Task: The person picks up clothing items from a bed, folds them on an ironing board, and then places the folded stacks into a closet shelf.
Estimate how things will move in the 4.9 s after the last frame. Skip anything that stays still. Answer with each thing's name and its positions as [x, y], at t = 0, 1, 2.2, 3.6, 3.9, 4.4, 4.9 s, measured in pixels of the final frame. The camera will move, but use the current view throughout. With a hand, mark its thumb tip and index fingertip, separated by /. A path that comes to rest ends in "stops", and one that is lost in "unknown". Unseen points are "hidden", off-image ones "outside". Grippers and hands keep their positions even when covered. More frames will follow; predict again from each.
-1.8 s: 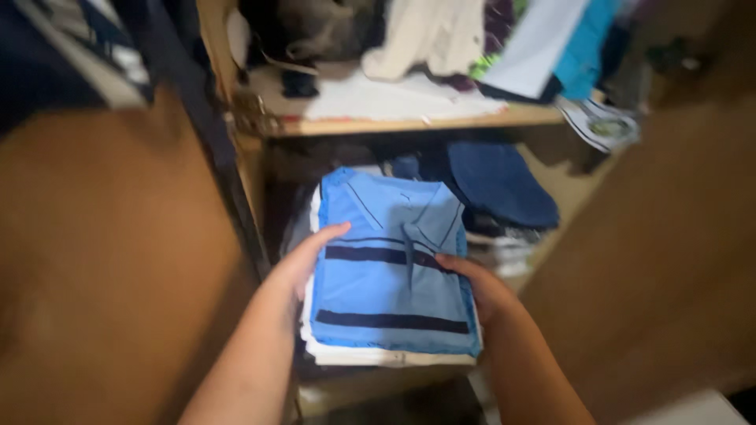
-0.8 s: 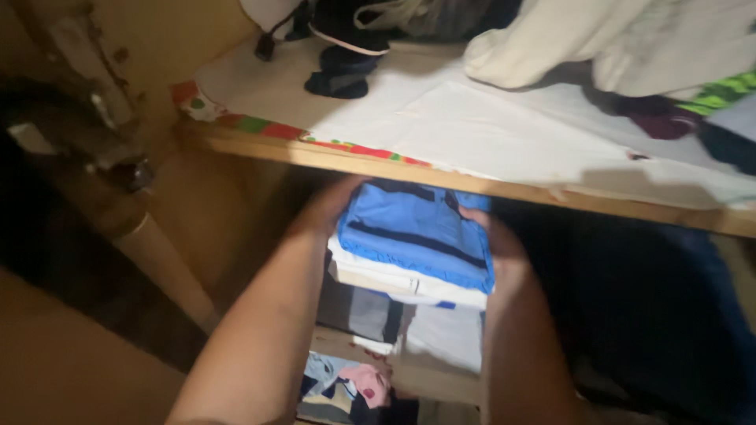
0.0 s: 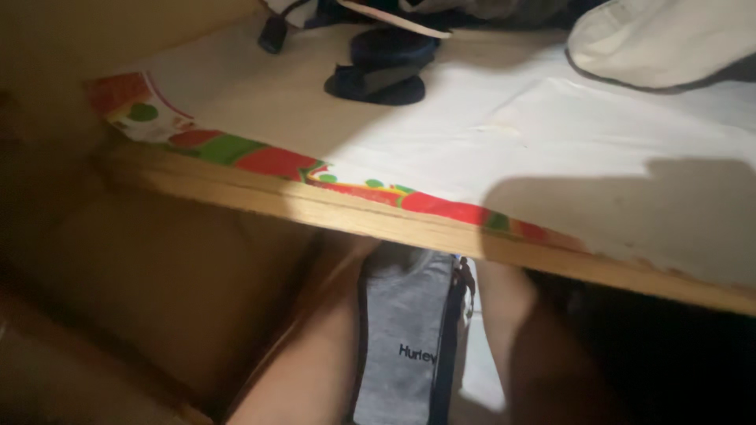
left hand: [392, 220]/[383, 202] [394, 268]/[383, 227] unknown
right hand: [477, 172]/[469, 164] [406, 222]/[418, 200] unknown

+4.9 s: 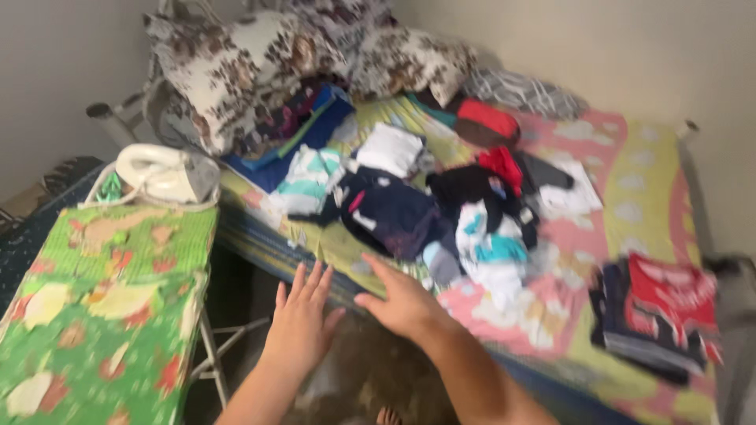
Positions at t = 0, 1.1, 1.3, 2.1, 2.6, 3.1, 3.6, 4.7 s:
teal and white striped T-shirt: [307, 179] [307, 179] [307, 179] [292, 181] [166, 231] [41, 395] [81, 385] [66, 383]
left hand: [341, 314]/[329, 264] [327, 220]/[308, 200] [318, 224]/[299, 210] [302, 221]/[303, 225] [117, 211]/[127, 191] outside outside outside
right hand: [359, 297]/[367, 249] [318, 217]/[315, 203] [313, 225]/[310, 207] [314, 176]/[306, 170] [235, 184]/[191, 208] [141, 352]/[86, 375] [79, 333]/[66, 310] [35, 379]/[17, 390]

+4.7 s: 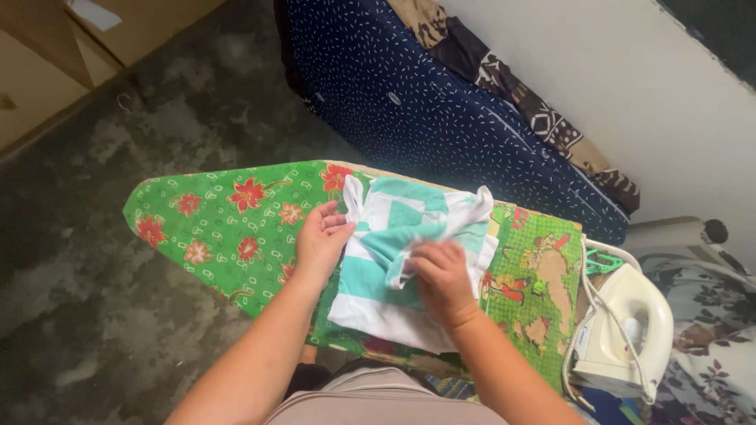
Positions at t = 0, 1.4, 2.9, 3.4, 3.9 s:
teal and white striped T-shirt: [408, 260] [403, 270] [394, 250] stops
left hand: [352, 226]/[336, 204] [376, 213]/[383, 200] [393, 186]/[402, 155] [434, 278]/[454, 237] outside
right hand: [417, 271]/[409, 271] [416, 249]/[411, 234] [441, 243]/[478, 219] [435, 279]/[465, 247] outside

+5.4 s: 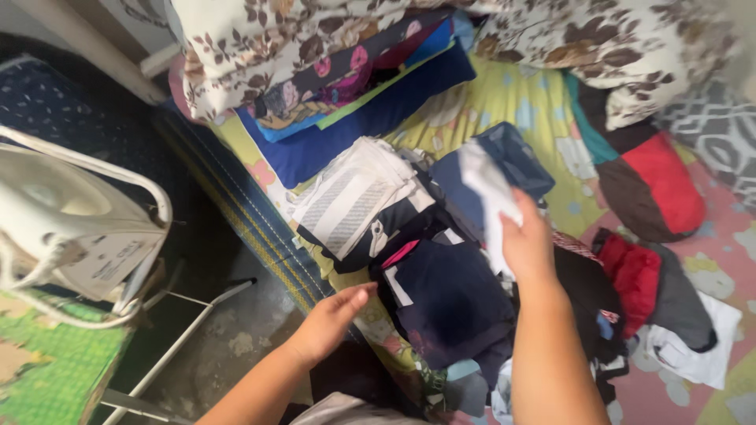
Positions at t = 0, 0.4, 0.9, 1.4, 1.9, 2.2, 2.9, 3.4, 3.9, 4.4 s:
white T-shirt: [490, 201] outside outside outside outside stops
slate blue polo shirt: [502, 171] [502, 171] [502, 171] [502, 171] [502, 171] [502, 171] [502, 171] [500, 149] [513, 165] outside
left hand: [364, 300]/[368, 288] [60, 379]/[198, 339] unknown
right hand: [503, 219]/[509, 192] outside outside outside [111, 413]/[125, 366] [370, 290]/[387, 264] [467, 189]/[458, 197] [491, 169]/[484, 177] [546, 195]/[534, 164] [428, 376]/[359, 352]

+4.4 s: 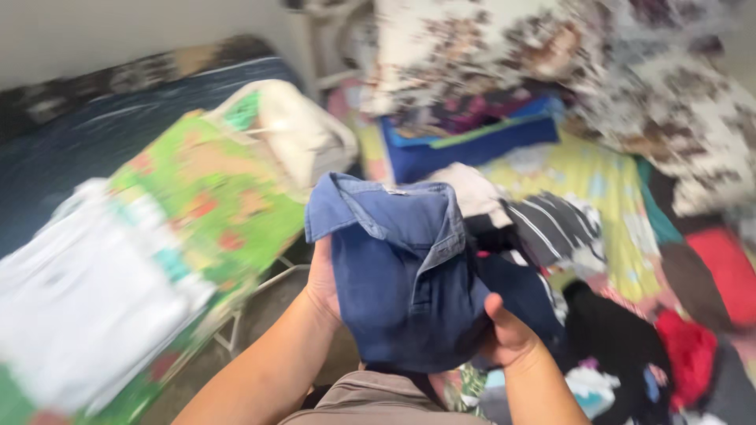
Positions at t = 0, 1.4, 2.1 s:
slate blue polo shirt: [402, 272] [108, 300] [79, 304]
left hand: [326, 212]/[386, 200] [194, 333]/[178, 309] [22, 350]/[18, 340]
right hand: [496, 309]/[441, 296] [200, 231]/[167, 254] [97, 236]/[53, 273]

